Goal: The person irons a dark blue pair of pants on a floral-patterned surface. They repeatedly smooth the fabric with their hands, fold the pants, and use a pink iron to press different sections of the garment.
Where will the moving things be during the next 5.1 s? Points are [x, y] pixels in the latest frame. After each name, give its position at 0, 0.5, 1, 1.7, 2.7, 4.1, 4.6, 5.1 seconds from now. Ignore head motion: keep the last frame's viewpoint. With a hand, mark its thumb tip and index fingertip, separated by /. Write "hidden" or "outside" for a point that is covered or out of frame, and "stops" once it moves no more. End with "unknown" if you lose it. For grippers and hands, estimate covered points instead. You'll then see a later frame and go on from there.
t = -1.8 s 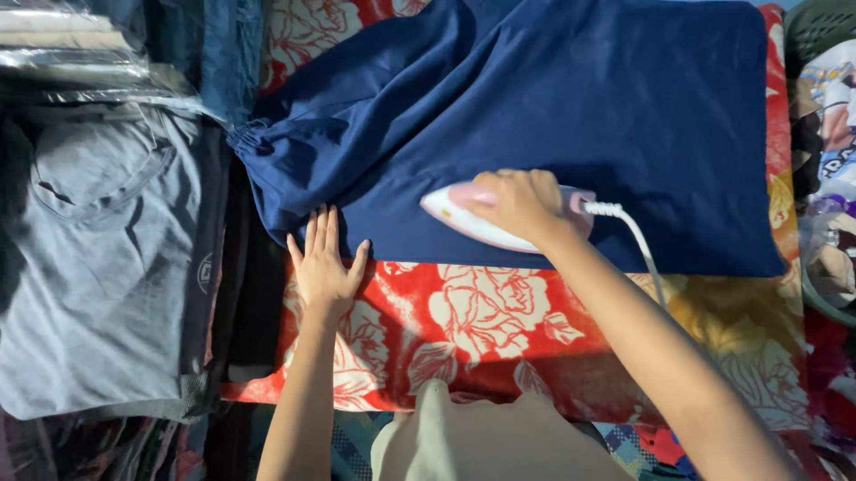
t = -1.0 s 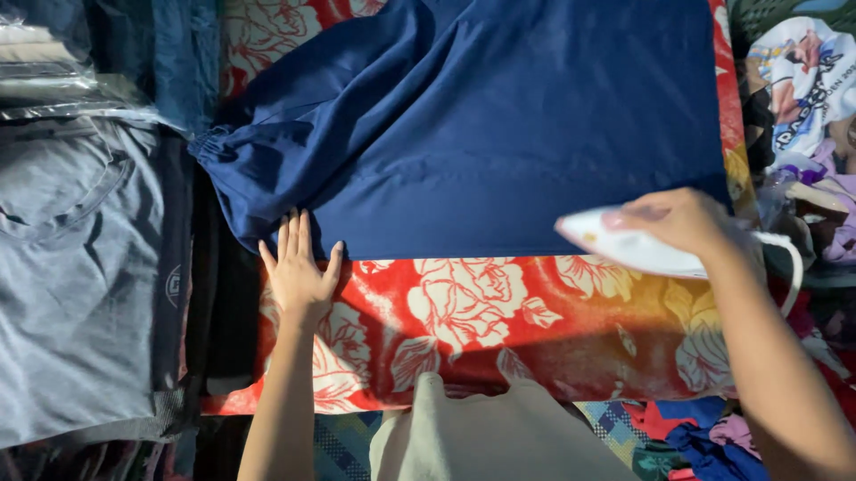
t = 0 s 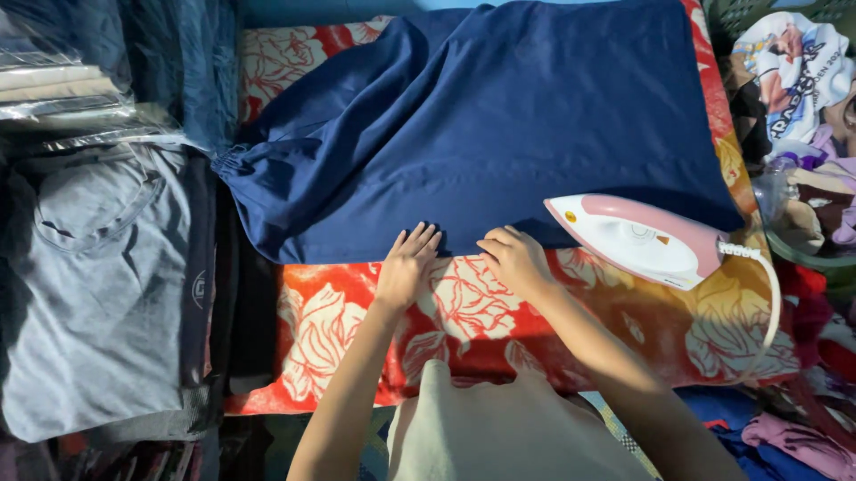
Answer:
pink and white iron: [642, 240] [642, 240] [642, 240] [632, 232] [568, 239] [567, 225] [564, 220] [566, 244]
left hand: [435, 255]/[441, 233] [431, 256]/[442, 235] [443, 272]/[454, 240] [489, 282]/[479, 237] [486, 277]/[471, 236] unknown
right hand: [479, 252]/[477, 243] [481, 250]/[480, 245] [488, 261]/[479, 253] [582, 197]/[612, 195] [510, 236]/[542, 225] [513, 212]/[547, 204] [516, 202]/[542, 194] [516, 229]/[545, 224]

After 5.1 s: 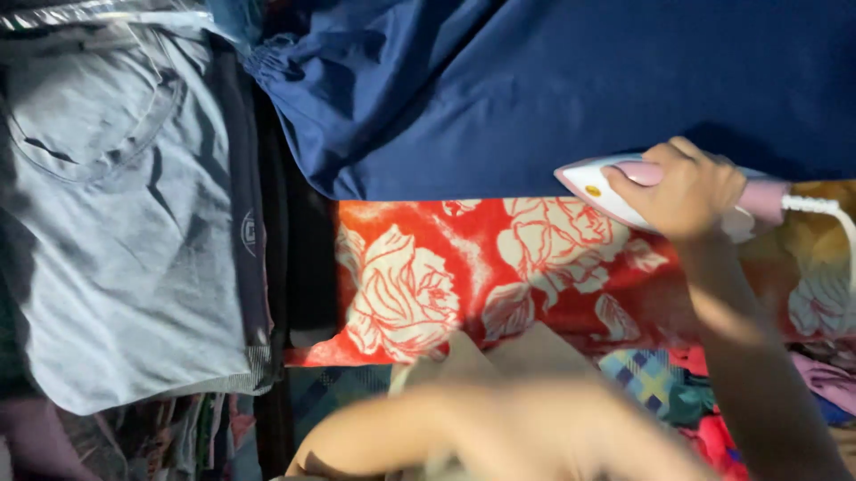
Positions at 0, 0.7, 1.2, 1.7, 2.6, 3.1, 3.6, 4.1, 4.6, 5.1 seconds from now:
pink and white iron: [673, 196] [603, 188] [558, 186] [542, 177] [488, 170] [469, 175] [465, 167] stops
right hand: [609, 173]/[647, 169] [541, 159]/[568, 146] [489, 185]/[511, 166] [465, 161]/[499, 148] [406, 177]/[440, 158] [387, 188]/[416, 162] [379, 168]/[412, 148] [380, 177]/[412, 156] stops

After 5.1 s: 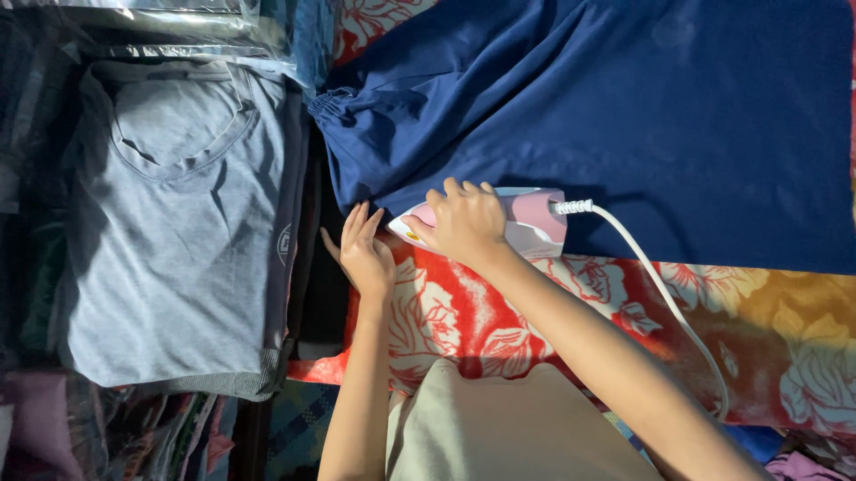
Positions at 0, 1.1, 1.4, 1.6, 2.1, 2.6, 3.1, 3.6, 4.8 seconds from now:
pink and white iron: [481, 222] [495, 227] [516, 232] [532, 235] [583, 247] [648, 248] [733, 259] [544, 243] [485, 218]
left hand: [368, 241]/[383, 212] [379, 229]/[381, 214] [391, 222]/[379, 213] [392, 222]/[379, 213] [393, 221]/[380, 213] [393, 220]/[380, 212] [394, 222]/[383, 214] [385, 218]/[383, 213] [363, 228]/[373, 206]
right hand: [409, 219]/[438, 205] [427, 208]/[459, 208] [449, 210]/[480, 209] [467, 210]/[497, 210] [523, 211]/[554, 217] [598, 207]/[629, 214] [696, 207]/[715, 221] [489, 211]/[516, 214] [417, 212]/[444, 205]

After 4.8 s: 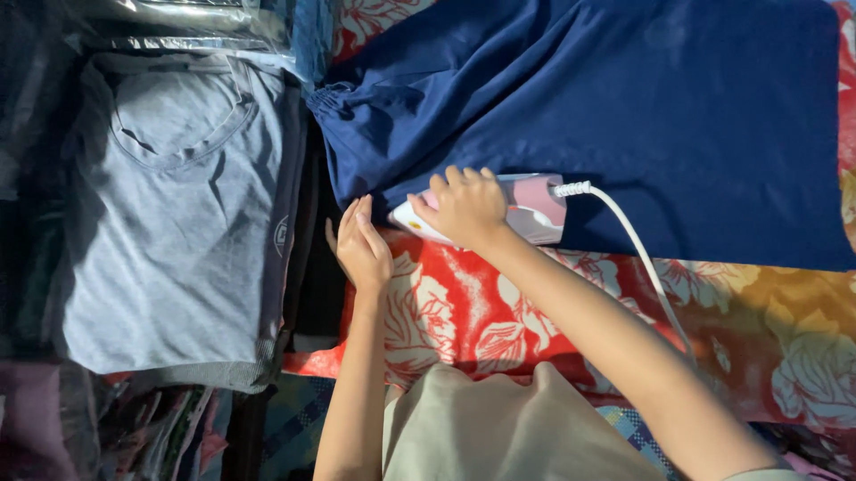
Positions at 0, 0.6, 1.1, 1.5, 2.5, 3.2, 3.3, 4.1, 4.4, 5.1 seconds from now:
pink and white iron: [481, 208] [487, 208] [486, 211] [489, 215] [479, 220] [523, 227] [526, 226] [524, 230] [503, 231] [476, 230]
left hand: [360, 218]/[370, 196] [360, 217]/[370, 197] [360, 217]/[370, 197] [357, 217]/[368, 197] [358, 219]/[368, 200] [382, 216]/[370, 201] [381, 216]/[371, 203] [383, 217]/[374, 203] [380, 215]/[373, 203] [365, 215]/[369, 202]
right hand: [414, 202]/[441, 195] [418, 198]/[440, 183] [415, 207]/[440, 193] [414, 222]/[443, 199] [402, 228]/[431, 203] [452, 224]/[488, 206] [455, 222]/[493, 207] [451, 229]/[489, 211] [430, 233]/[464, 215] [400, 225]/[434, 206]

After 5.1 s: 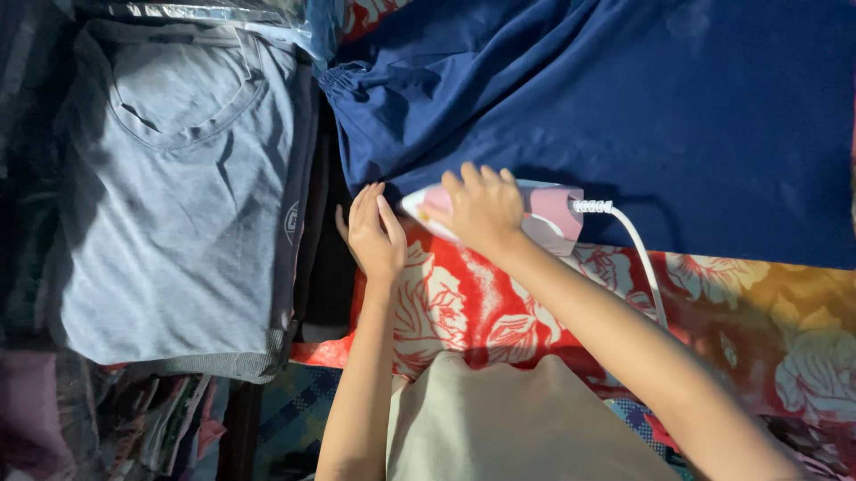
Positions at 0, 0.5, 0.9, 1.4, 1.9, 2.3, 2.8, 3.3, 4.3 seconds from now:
pink and white iron: [496, 215] [497, 210] [580, 225] [588, 228] [541, 214] [491, 209] [508, 215] [601, 225] [698, 238]
right hand: [418, 209]/[453, 189] [419, 206]/[458, 188] [509, 219]/[542, 200] [518, 231]/[553, 212] [468, 206]/[506, 191] [413, 203]/[450, 188] [427, 222]/[460, 199] [524, 225]/[565, 209] [636, 215]/[667, 206]

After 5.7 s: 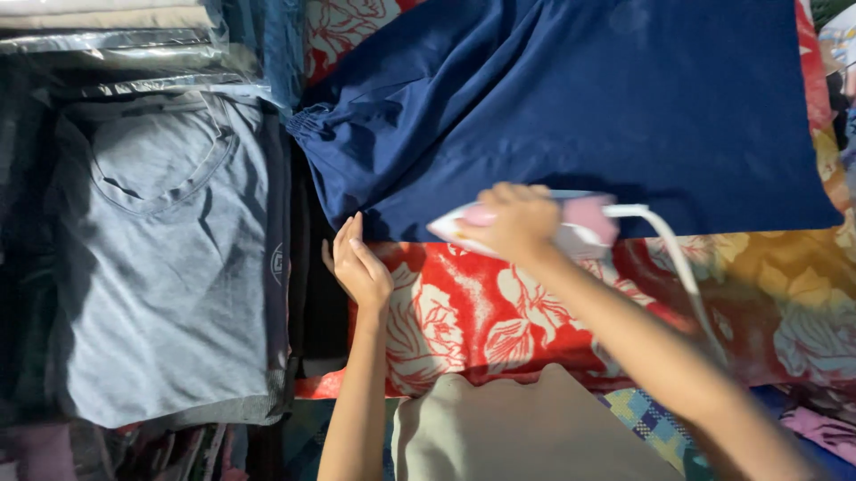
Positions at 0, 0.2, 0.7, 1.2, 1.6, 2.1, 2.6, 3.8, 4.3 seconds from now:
pink and white iron: [527, 224] [474, 225] [675, 232] [484, 222] [605, 188] [600, 195] [518, 192] [496, 193] [728, 224]
right hand: [459, 226]/[488, 206] [397, 233]/[432, 214] [610, 212]/[644, 196] [409, 224]/[443, 206] [539, 186]/[568, 166] [536, 183]/[566, 166] [448, 189]/[478, 168] [424, 191]/[455, 170] [667, 189]/[711, 176]

